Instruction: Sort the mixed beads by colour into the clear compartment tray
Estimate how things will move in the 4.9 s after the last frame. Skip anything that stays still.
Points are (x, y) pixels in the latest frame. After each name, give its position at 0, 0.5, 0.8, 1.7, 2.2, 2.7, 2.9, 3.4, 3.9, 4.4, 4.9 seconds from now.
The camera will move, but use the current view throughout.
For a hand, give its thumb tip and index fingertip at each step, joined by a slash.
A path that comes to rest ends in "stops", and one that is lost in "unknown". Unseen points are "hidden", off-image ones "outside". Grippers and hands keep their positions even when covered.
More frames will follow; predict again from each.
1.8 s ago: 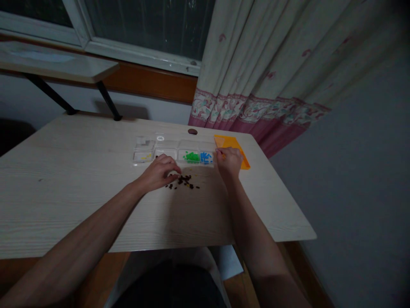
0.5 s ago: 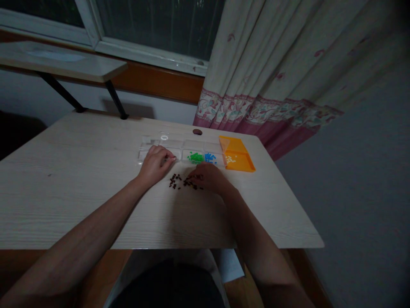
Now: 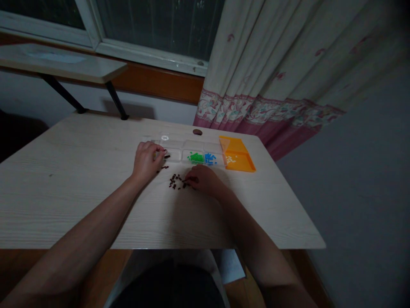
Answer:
small yellow bead: (184, 181) (187, 175) (185, 168) (184, 168) (177, 157) (174, 155) (173, 155) hidden hidden hidden hidden
small yellow bead: hidden hidden hidden hidden hidden hidden hidden (184, 181) (186, 173) (183, 170) (172, 155)
left hand: (165, 152)/(163, 152) (164, 153)/(163, 152) (162, 152)/(163, 152) (184, 172)/(184, 169) (176, 159)/(175, 160) (173, 156)/(171, 158) (173, 156)/(171, 157) (168, 154)/(167, 155) (164, 153)/(168, 149) (183, 171)/(183, 174) (171, 154)/(171, 160)
right hand: (188, 181)/(186, 181) (190, 176)/(187, 176) (191, 171)/(185, 169) (185, 167)/(185, 170) (185, 178)/(182, 177) (188, 188)/(183, 185) (187, 189)/(184, 186) (186, 181)/(184, 182) (188, 173)/(187, 174) (186, 171)/(185, 171) (185, 176)/(183, 177)

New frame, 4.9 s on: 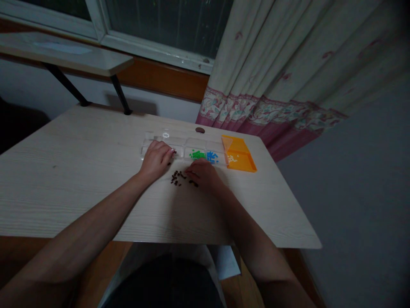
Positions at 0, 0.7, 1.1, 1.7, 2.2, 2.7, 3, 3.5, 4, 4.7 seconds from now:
small yellow bead: hidden hidden (180, 173) (181, 170) (183, 164) (182, 165) (182, 164) (183, 161) stops
left hand: (173, 151)/(173, 156) (172, 150)/(171, 156) (169, 148)/(169, 154) (165, 148)/(167, 146) (182, 163)/(182, 164) (183, 165)/(180, 169) (183, 165)/(180, 168) (183, 161)/(180, 165) (182, 157)/(180, 158) (181, 158)/(182, 158)
right hand: (187, 173)/(185, 174) (180, 176)/(179, 175) (181, 173)/(180, 173) (182, 172)/(181, 172) (184, 167)/(184, 167) (184, 167)/(183, 167) (186, 167)/(183, 166) (186, 166)/(182, 164) (187, 168)/(182, 158) (184, 177)/(184, 176)

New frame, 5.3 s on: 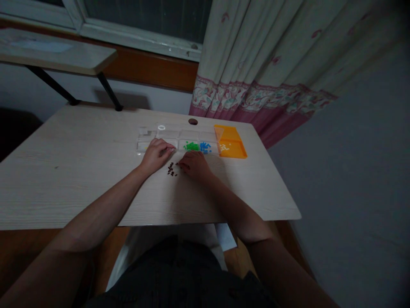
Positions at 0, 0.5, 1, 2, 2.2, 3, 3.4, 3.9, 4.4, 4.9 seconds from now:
small yellow bead: hidden (177, 164) (178, 163) (179, 156) (176, 153) (166, 145) hidden hidden hidden hidden
small yellow bead: hidden hidden hidden hidden hidden hidden (180, 164) (179, 159) (177, 154) (164, 143)
left hand: (173, 149)/(175, 149) (167, 145)/(167, 144) (164, 144)/(165, 140) (178, 156)/(178, 159) (175, 153)/(175, 156) (166, 144)/(166, 150) (162, 142)/(162, 141) (174, 153)/(178, 149) (179, 155)/(177, 161) (164, 142)/(162, 145)
right hand: (179, 165)/(179, 165) (179, 165)/(178, 165) (179, 164)/(179, 164) (181, 158)/(181, 158) (182, 159)/(181, 159) (183, 167)/(182, 167) (181, 165)/(181, 165) (181, 161)/(181, 160) (181, 157)/(180, 155) (181, 162)/(180, 161)

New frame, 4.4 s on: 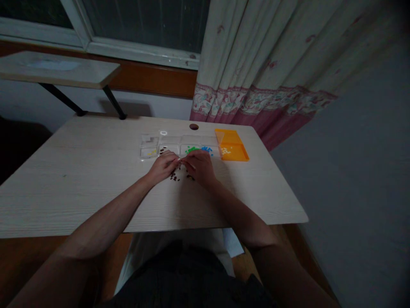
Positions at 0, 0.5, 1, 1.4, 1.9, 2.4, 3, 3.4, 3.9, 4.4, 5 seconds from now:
small yellow bead: (179, 160) (166, 149) hidden hidden hidden hidden hidden hidden hidden hidden hidden
small yellow bead: hidden hidden hidden (182, 165) (182, 163) (181, 160) (172, 152) hidden hidden hidden hidden
left hand: (181, 160)/(180, 166) (166, 149)/(165, 151) (168, 150)/(167, 152) (165, 148)/(164, 146) (164, 148)/(166, 146) (181, 159)/(180, 166) (172, 152)/(172, 155) (164, 147)/(164, 151) (163, 146)/(161, 148) stops
right hand: (183, 162)/(182, 161) (183, 167)/(182, 167) (181, 170)/(181, 170) (182, 167)/(183, 167) (183, 164)/(184, 165) (183, 161)/(183, 161) (183, 162)/(180, 160) (179, 170)/(176, 162) (168, 163)/(167, 162) (164, 160)/(167, 163) (168, 162)/(169, 163)

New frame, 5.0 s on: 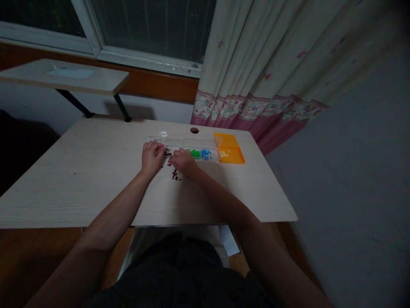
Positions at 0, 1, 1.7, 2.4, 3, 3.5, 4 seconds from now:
small white bead: (170, 162) (203, 149) (225, 156) hidden hidden hidden hidden
small white bead: hidden hidden hidden hidden (192, 165) (199, 156) (223, 154)
right hand: (170, 163)/(171, 163) (204, 148)/(203, 150) (228, 155)/(227, 155) (207, 155)/(205, 156) (193, 164)/(194, 166) (200, 155)/(199, 156) (227, 152)/(227, 153)

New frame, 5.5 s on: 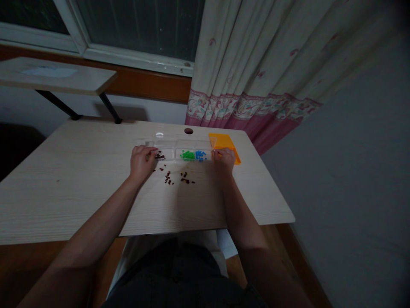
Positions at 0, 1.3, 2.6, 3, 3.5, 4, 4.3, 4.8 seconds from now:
small pale yellow bead: hidden hidden (191, 172) (191, 172) (191, 172) (191, 172) (188, 173) (192, 163)
left hand: (156, 152)/(157, 151) (172, 166)/(175, 164) (173, 172)/(165, 174) (171, 172)/(165, 174) (169, 165)/(166, 168) (163, 157)/(162, 159) (163, 156)/(162, 158) (159, 153)/(159, 153)
right hand: (215, 151)/(214, 152) (180, 171)/(181, 171) (221, 152)/(220, 152) (218, 149)/(216, 149) (186, 170)/(185, 170) (192, 173)/(191, 173) (190, 174)/(188, 174) (192, 163)/(191, 165)

